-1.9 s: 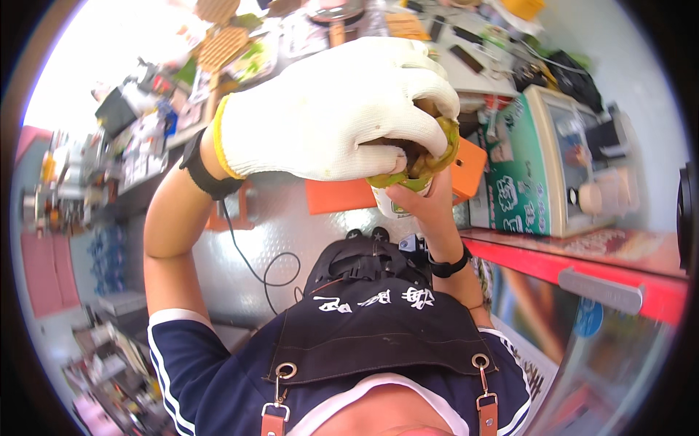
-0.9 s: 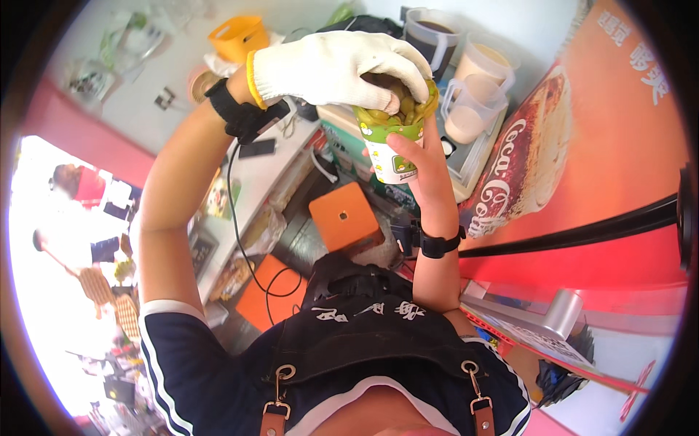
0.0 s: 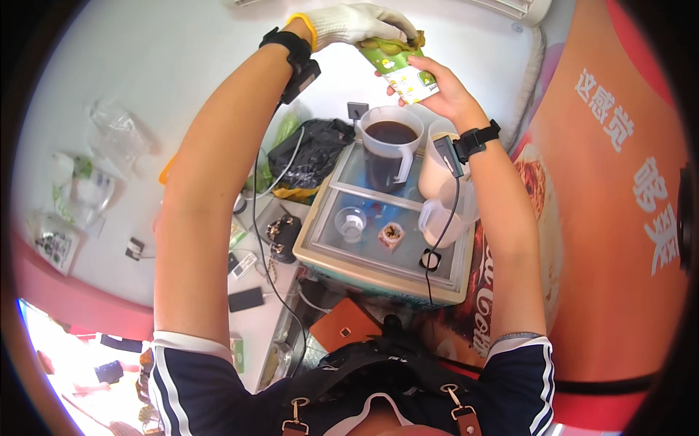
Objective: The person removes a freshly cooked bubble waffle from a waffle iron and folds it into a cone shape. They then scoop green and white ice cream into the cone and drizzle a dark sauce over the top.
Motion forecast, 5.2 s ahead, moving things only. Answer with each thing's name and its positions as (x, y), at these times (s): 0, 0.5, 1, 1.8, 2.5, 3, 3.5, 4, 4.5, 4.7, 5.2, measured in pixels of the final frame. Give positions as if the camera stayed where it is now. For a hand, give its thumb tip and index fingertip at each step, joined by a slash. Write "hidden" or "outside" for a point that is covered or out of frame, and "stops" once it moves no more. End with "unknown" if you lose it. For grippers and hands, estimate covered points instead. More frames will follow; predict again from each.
bubble waffle cone in paper cup: (400, 65) (400, 45) (401, 48) (397, 30) (432, 37) (431, 42) (434, 42) (444, 40) (432, 34) stops
white work glove with yellow cuff: (352, 24) (355, 8) (358, 12) (244, 44) (232, 244) (229, 258) stops
left hand: (411, 41)/(413, 42) (408, 18)/(417, 23) (408, 20)/(414, 24) (251, 2)/outside (200, 223)/(208, 204) (197, 241)/(205, 220) stops
right hand: (410, 57)/(386, 60) (409, 37)/(387, 41) (409, 40)/(387, 44) (407, 25)/(386, 27) (434, 20)/(419, 20) (431, 20)/(414, 20) (434, 20)/(419, 21) (450, 22)/(433, 23) (437, 20)/(423, 22) stops

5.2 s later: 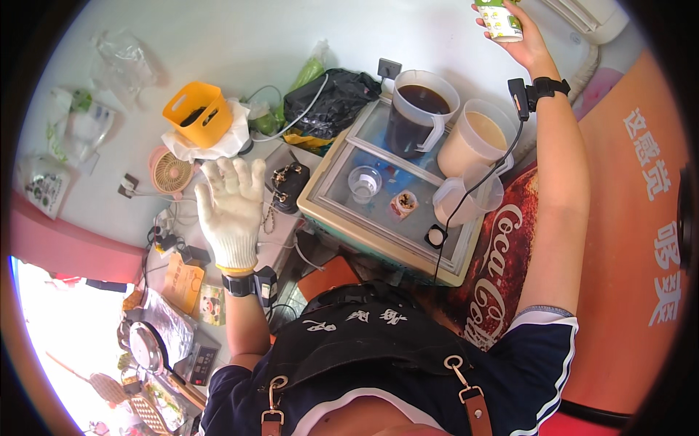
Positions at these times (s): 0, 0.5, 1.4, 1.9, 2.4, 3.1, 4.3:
bubble waffle cone in paper cup: (497, 14) (503, 17) (505, 11) (506, 14) (507, 17) (308, 179) (223, 277)
white work glove with yellow cuff: (232, 211) (231, 213) (218, 249) (232, 283) (218, 315) (214, 332) (267, 345)
left hand: (197, 188)/(207, 167) (195, 192)/(206, 168) (180, 232)/(184, 209) (197, 269)/(200, 250) (182, 306)/(182, 283) (180, 325)/(179, 310) (237, 336)/(249, 319)
right hand: (507, 3)/outside (513, 5)/(495, 0) (513, 10)/(493, 7) outside (512, 17)/(499, 14) (312, 232)/(313, 173) (263, 289)/(260, 272)

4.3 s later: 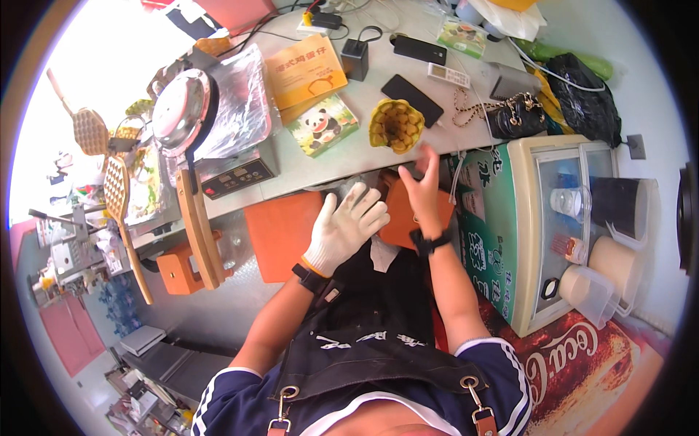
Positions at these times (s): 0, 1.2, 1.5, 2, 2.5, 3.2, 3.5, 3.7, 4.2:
bubble waffle cone in paper cup: (396, 125) (396, 125) (396, 125) (396, 125) (396, 125) (388, 160) (281, 312) (214, 367) (144, 398)
white work glove with yellow cuff: (346, 227) (298, 116) (302, 115) (308, 68) (312, 62) (312, 62) (312, 62) hidden hidden
left hand: (332, 192)/(365, 187) (302, 101)/(297, 70) (270, 138)/(277, 114) (276, 177)/(299, 165) (182, 407)/(218, 420) outside outside outside (173, 384)/(154, 375)
right hand: (399, 166)/(414, 149) (302, 42)/(303, 45) (290, 47)/(289, 50) (299, 47)/(299, 30) (389, 167)/(406, 152) (375, 170)/(389, 148) (307, 291)/(307, 265) (246, 345)/(231, 324) (170, 380)/(160, 371)

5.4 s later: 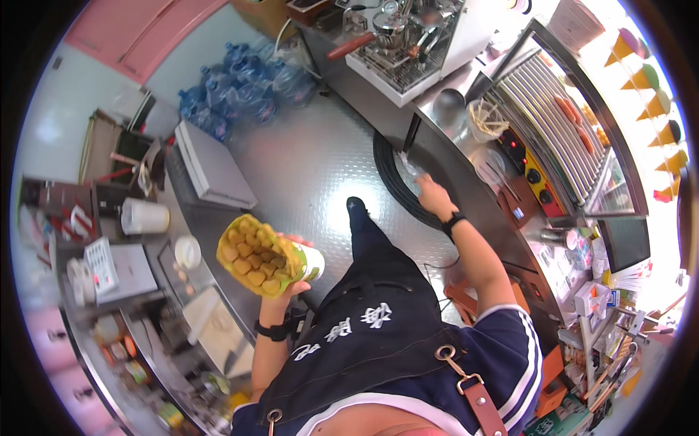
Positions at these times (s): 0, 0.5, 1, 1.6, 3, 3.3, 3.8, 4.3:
bubble waffle cone in paper cup: (265, 257) (247, 58) (262, 27) (289, 41) (466, 203) (458, 197) (451, 185) (459, 184)
steel freezer door: (437, 174) (444, 200) (433, 226) (479, 259) stops
metal ice cream scoop: (448, 109) (448, 109) (448, 109) (459, 107) (458, 290) (481, 230) hidden hidden
left hand: (312, 288)/(281, 233) (247, 137)/(241, 106) (252, 100)/(276, 75) (272, 117)/(299, 94) (430, 207)/(443, 203) (432, 207)/(444, 199) (434, 196)/(440, 187) (449, 196)/(454, 188)
right hand: (423, 193)/(416, 182) (417, 143)/(420, 141) (427, 122)/(433, 115) (454, 103)/(461, 114) (452, 288)/(457, 291) (476, 236)/(480, 235) (483, 206)/(484, 205) (482, 201)/(483, 201)

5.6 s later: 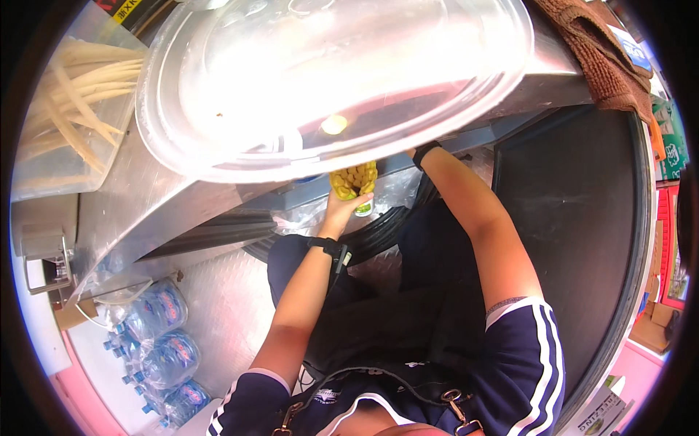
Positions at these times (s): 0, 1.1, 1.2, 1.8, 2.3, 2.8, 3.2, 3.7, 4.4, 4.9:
bubble waffle cone in paper cup: (354, 183) (348, 172) (349, 172) (310, 222) (342, 223) (343, 200) (345, 189) (371, 178) (371, 179) (342, 203)
metal ice cream scoop: hidden hidden hidden hidden hidden hidden hidden hidden (363, 146) (377, 142)
left hand: (368, 196)/(357, 178) (367, 194)/(357, 173) (367, 193)/(358, 173) (330, 249)/(318, 215) (364, 255)/(345, 216) (367, 220)/(350, 200) (369, 209)/(353, 189) (379, 201)/(357, 177) (380, 201)/(358, 175) (367, 225)/(347, 199)
right hand: (380, 127)/(375, 123) (370, 143)/(368, 142) (371, 142)/(368, 141) (378, 135)/(377, 127) (372, 120)/(365, 104) (366, 142)/(357, 139) (381, 135)/(377, 129) (371, 138)/(374, 139) (374, 143)/(371, 143) (383, 139)/(376, 137)

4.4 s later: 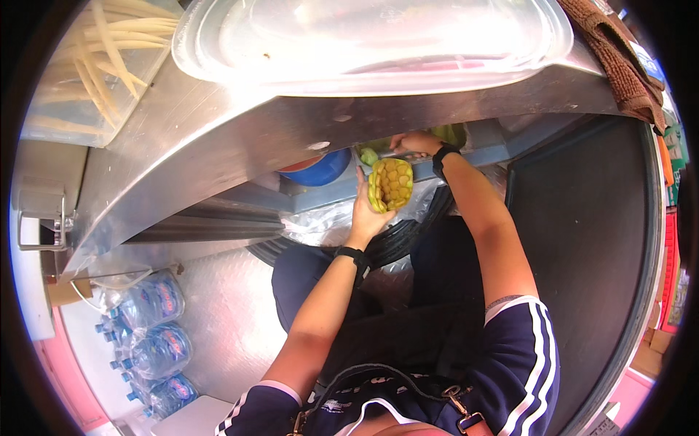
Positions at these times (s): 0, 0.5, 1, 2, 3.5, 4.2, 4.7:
bubble waffle cone in paper cup: (390, 185) (359, 206) (367, 206) (348, 231) (354, 218) stops
metal ice cream scoop: (384, 152) (399, 149) (402, 206) (398, 132) (403, 178) (404, 218) (393, 243)
ball of green ice cream: (368, 156) (372, 147) (374, 220) (351, 240) (357, 226) (361, 234) hidden
ball of green ice cream: hidden hidden hidden hidden (378, 175) (361, 217) (363, 230)
left hand: (397, 208)/(377, 179) (382, 230)/(364, 202) (394, 233)/(362, 204) (376, 252)/(351, 232) (380, 240)/(354, 218) (392, 240)/(361, 215) (397, 244)/(373, 221)
right hand: (396, 150)/(393, 150) (405, 146)/(398, 144) (433, 212)/(418, 200) (408, 138)/(406, 134) (424, 188)/(418, 175) (432, 241)/(430, 220) (419, 262)/(417, 246)

